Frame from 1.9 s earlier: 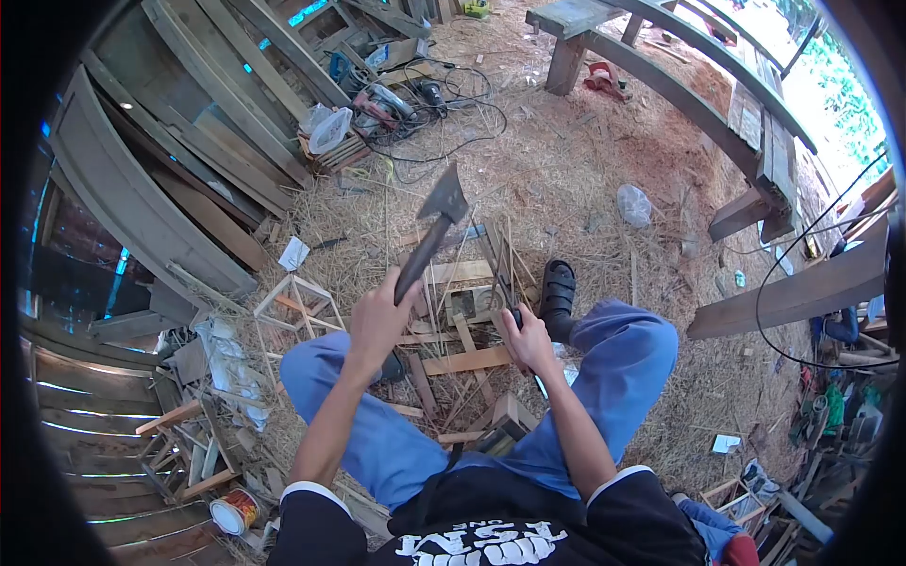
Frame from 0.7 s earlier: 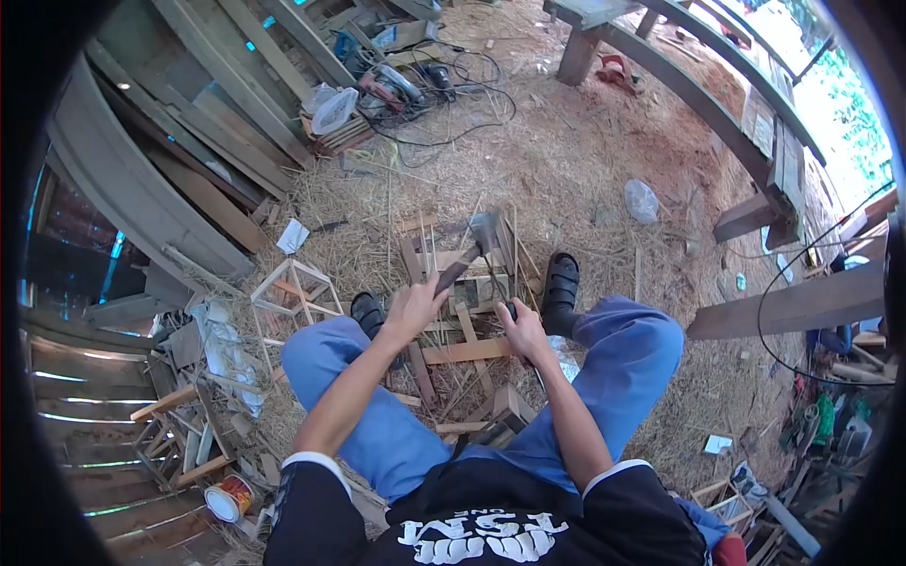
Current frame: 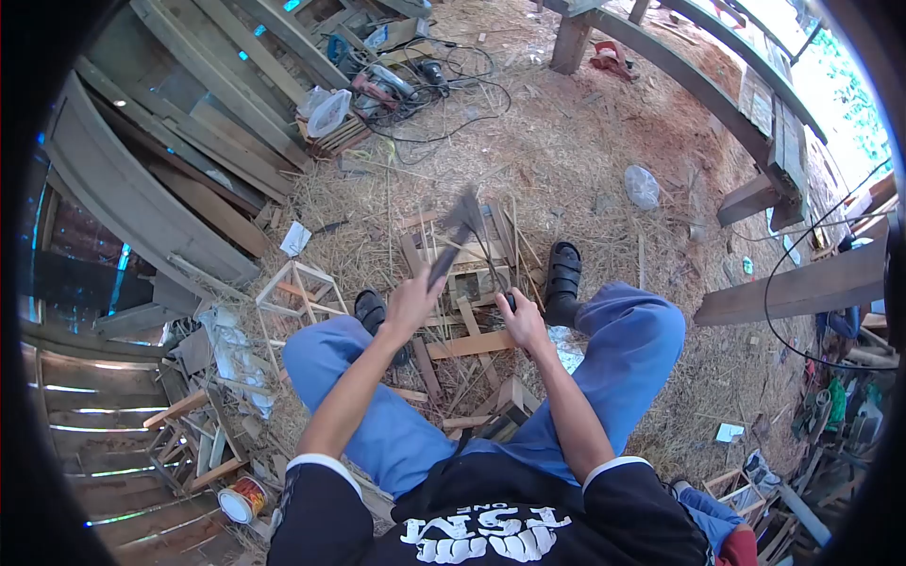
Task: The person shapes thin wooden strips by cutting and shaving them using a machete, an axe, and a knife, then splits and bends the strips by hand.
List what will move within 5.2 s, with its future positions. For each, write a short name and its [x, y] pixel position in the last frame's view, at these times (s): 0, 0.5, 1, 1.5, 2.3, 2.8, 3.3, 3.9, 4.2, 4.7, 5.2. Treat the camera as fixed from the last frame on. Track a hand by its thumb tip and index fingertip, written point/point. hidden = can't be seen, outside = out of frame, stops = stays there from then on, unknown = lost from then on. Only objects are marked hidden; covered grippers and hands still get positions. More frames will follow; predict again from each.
small axe with dark handle: [454, 242] [451, 234] [464, 246] [427, 218] [441, 225] [469, 250] [438, 232] [447, 245] [435, 231] [464, 291] [453, 238]
long thin wooden strip: [462, 248] [462, 243] [469, 237] [461, 246] [465, 234] [470, 244] [461, 246] [468, 242] [471, 247] [512, 246] [490, 260]
left hand: [442, 281]/[428, 273] [436, 274]/[422, 266] [453, 282]/[438, 273] [424, 259]/[412, 255] [433, 263]/[418, 256] [458, 281]/[442, 269] [433, 271]/[417, 266] [440, 279]/[423, 275] [437, 270]/[422, 270] [444, 319]/[432, 309] [446, 275]/[432, 263]

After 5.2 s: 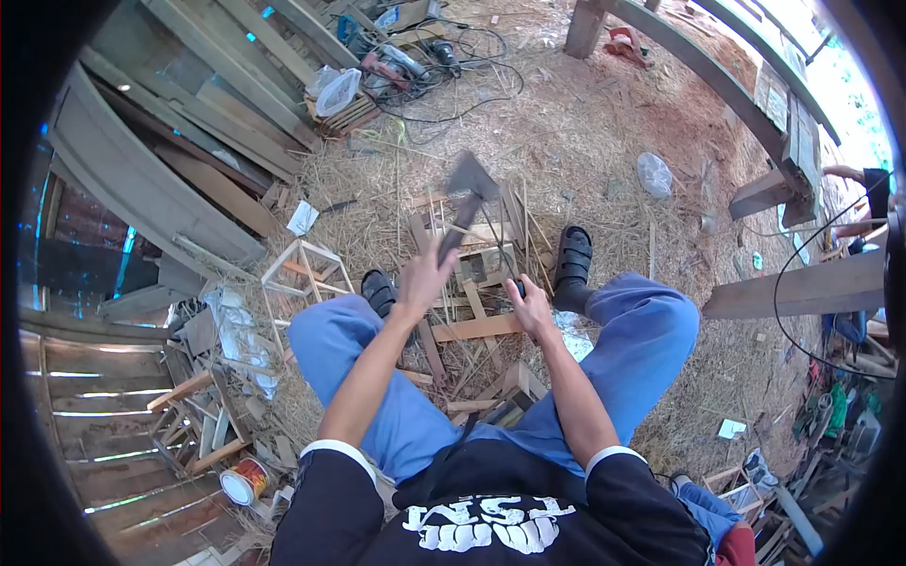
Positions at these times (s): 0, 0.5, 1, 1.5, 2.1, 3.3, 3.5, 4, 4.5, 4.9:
small axe with dark handle: [463, 216] [471, 237] [476, 236] [461, 237] [460, 277] [497, 275] stops
curved machete: [505, 258] [501, 268] [509, 257] [506, 250] [519, 238] [518, 200] [503, 223] [509, 199] [504, 195] [501, 190]
long thin wooden strip: [500, 241] [453, 263] [484, 246] [464, 221] [529, 203] [500, 231] [518, 238] [518, 232] [502, 233] [504, 231]
left hand: [455, 254]/[441, 242] [454, 272]/[440, 262] [466, 266]/[452, 255] [453, 270]/[442, 274] [467, 293]/[462, 299] [482, 261]/[456, 214] [493, 295]/[488, 272] [489, 283]/[498, 285] [480, 261]/[477, 288] [482, 259]/[484, 286]
right hand: [509, 282]/[517, 286] [504, 289]/[513, 292] [509, 275]/[517, 282] [508, 270]/[515, 281] [520, 261]/[527, 270] [567, 251]/[583, 227] [561, 254]/[579, 236] [528, 261]/[542, 239] [524, 250]/[533, 241] [529, 240]/[543, 233]

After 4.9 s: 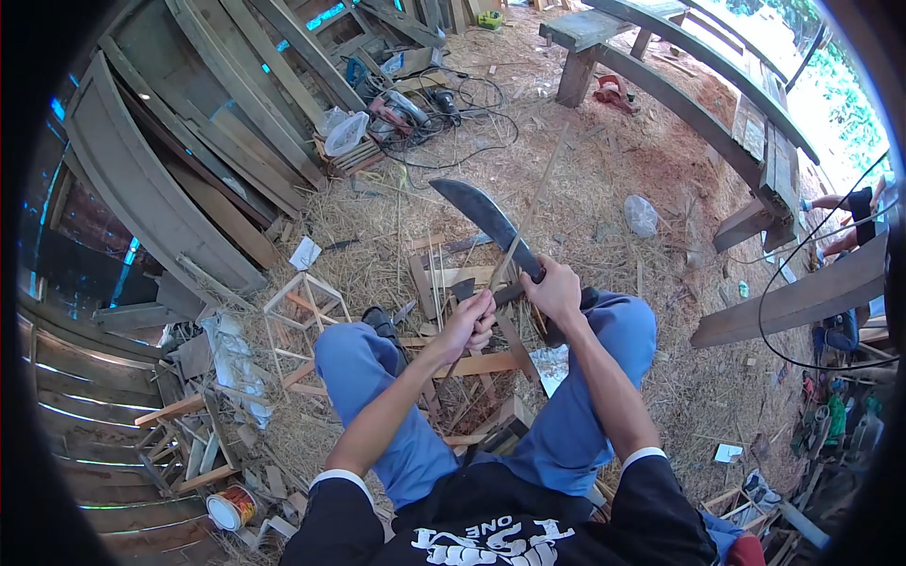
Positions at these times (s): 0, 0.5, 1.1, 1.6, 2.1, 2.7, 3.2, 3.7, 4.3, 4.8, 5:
curved machete: [500, 229] [508, 232] [519, 245] [489, 268] [486, 262] [478, 261] [478, 262] [473, 260] [476, 264] [482, 263] [502, 244]
long thin wooden strip: [504, 265] [508, 262] [515, 270] [496, 270] [498, 269] [489, 269] [487, 271] [478, 264] [483, 271] [488, 273] [501, 265]
left hand: [484, 289]/[485, 314] [481, 286]/[479, 312] [488, 294]/[483, 316] [481, 289]/[489, 294] [484, 282]/[486, 304] [477, 283]/[480, 303] [477, 283]/[479, 305] [480, 276]/[482, 289] [494, 292]/[478, 304] [482, 288]/[487, 299] [479, 283]/[487, 300]
right hand: [525, 274]/[537, 268] [531, 280]/[536, 268] [548, 282]/[558, 272] [527, 297]/[538, 289] [520, 304]/[529, 286] [516, 293]/[528, 279] [511, 291]/[522, 276] [514, 282]/[525, 271] [515, 296]/[526, 285] [521, 294]/[532, 284] [530, 281]/[543, 272]

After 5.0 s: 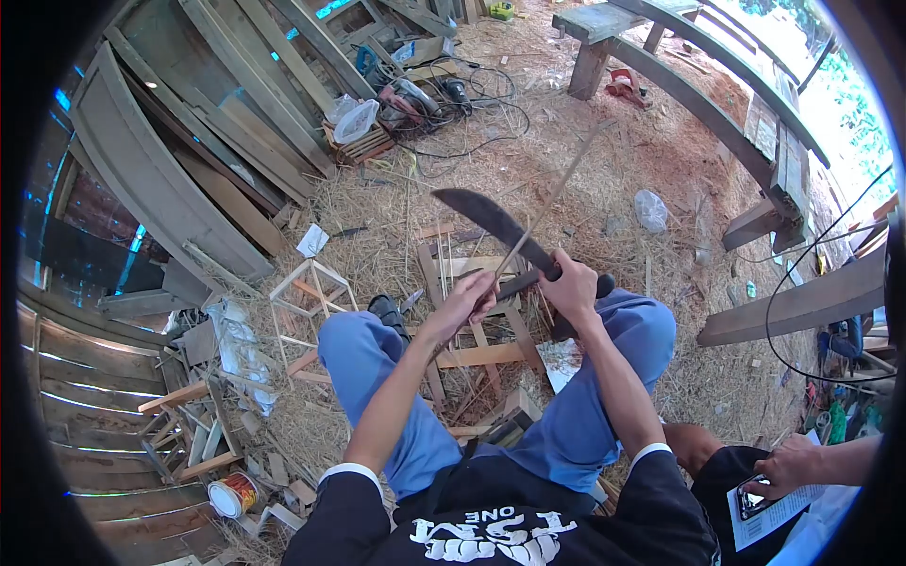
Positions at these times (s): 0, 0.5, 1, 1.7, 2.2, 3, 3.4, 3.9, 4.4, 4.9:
curved machete: [512, 233] [508, 241] [507, 241] [499, 258] [529, 254] [525, 304] [538, 311] [526, 264] [520, 285] [505, 331]
long thin wooden strip: [511, 255] [515, 260] [512, 268] [443, 239] [441, 231] [449, 226] [452, 232] [458, 237] [451, 241] [461, 250]
left hand: [489, 272]/[497, 290] [495, 276]/[503, 290] [487, 267]/[492, 277] [427, 240]/[435, 245] [421, 240]/[430, 248] [428, 245]/[439, 253] [432, 245]/[442, 253] [439, 248]/[448, 247] [448, 252]/[452, 251] [456, 257]/[461, 263]
right hand: [540, 272]/[554, 264] [536, 280]/[549, 267] [533, 282]/[545, 272] [541, 291]/[546, 280] [544, 297]/[557, 284] [533, 326]/[541, 302] [533, 322]/[540, 294] [534, 284]/[541, 265] [522, 295]/[520, 277] [505, 296]/[505, 274]

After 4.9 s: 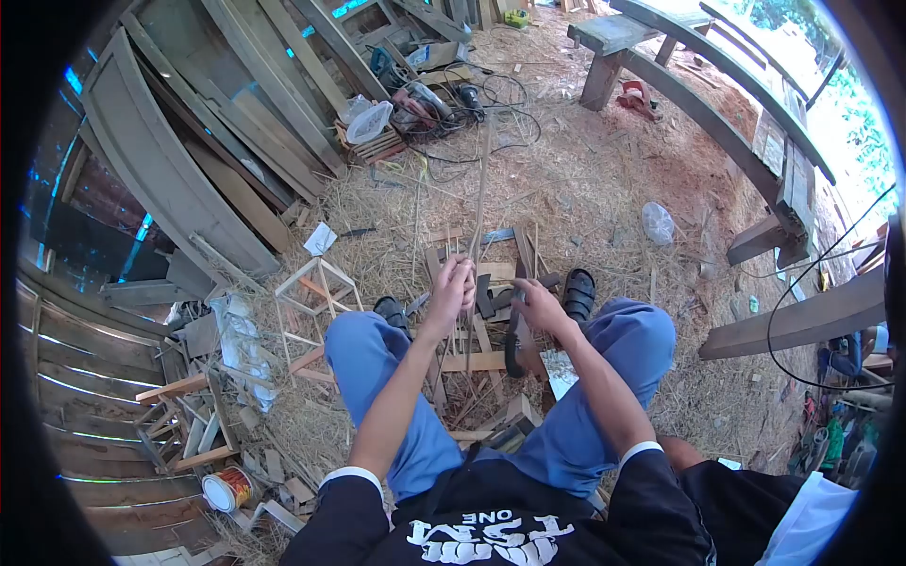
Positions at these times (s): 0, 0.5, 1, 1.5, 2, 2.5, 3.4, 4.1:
curved machete: [512, 337] [531, 339] stops
long thin wooden strip: [473, 255] [511, 271] [517, 269] [515, 271] [511, 267] [508, 268] [505, 270] [514, 261]
left hand: [467, 261]/[473, 268] [497, 282]/[498, 296] [503, 282]/[503, 297] [499, 279]/[503, 286] [501, 276]/[502, 290] [504, 279]/[505, 284] [499, 276]/[496, 272] [506, 272]/[501, 257]
right hand: [513, 302]/[513, 280] [517, 271]/[508, 268] [516, 273]/[511, 274] [513, 276]/[506, 278] [511, 276]/[511, 276] [510, 277]/[511, 271] [510, 277]/[512, 282] [518, 267]/[523, 275]

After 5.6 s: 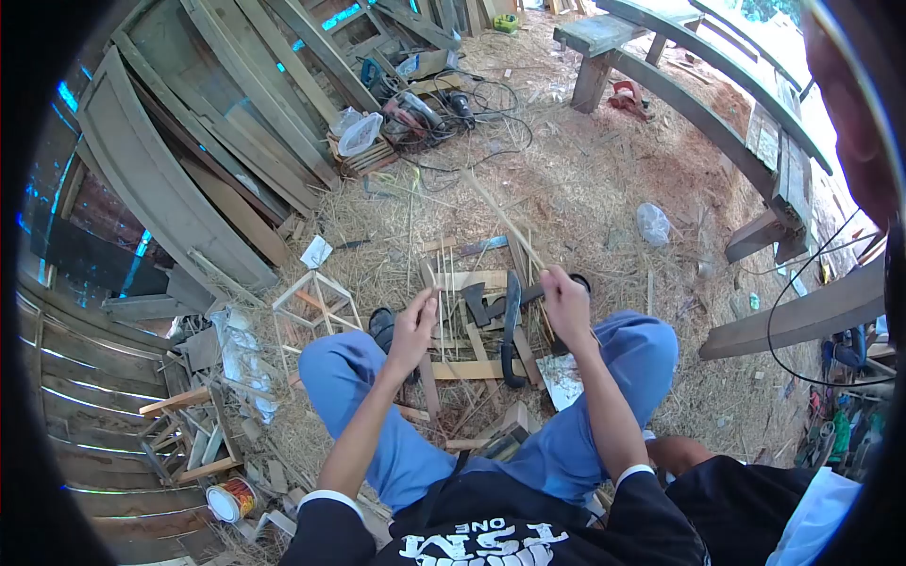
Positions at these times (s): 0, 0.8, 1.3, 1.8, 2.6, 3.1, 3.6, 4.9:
long thin wooden strip: [539, 265] [490, 276] [487, 275] [489, 272] [490, 280] [500, 279] [505, 284] [513, 288]
thin wooden sliver: [433, 289] [454, 293] [449, 300] [456, 295] [458, 300] [465, 296] stops
left hand: [434, 303]/[440, 291] [452, 286]/[457, 280] [448, 288]/[446, 269] [455, 289]/[454, 272] [460, 291]/[459, 275] [465, 288]/[464, 278] stops
right hand: [547, 272]/[547, 272] [495, 281]/[496, 279] [492, 281]/[493, 273] [490, 279]/[491, 270] [490, 277]/[483, 275] [499, 270]/[491, 268] [505, 266]/[500, 265] [514, 276]/[514, 255]

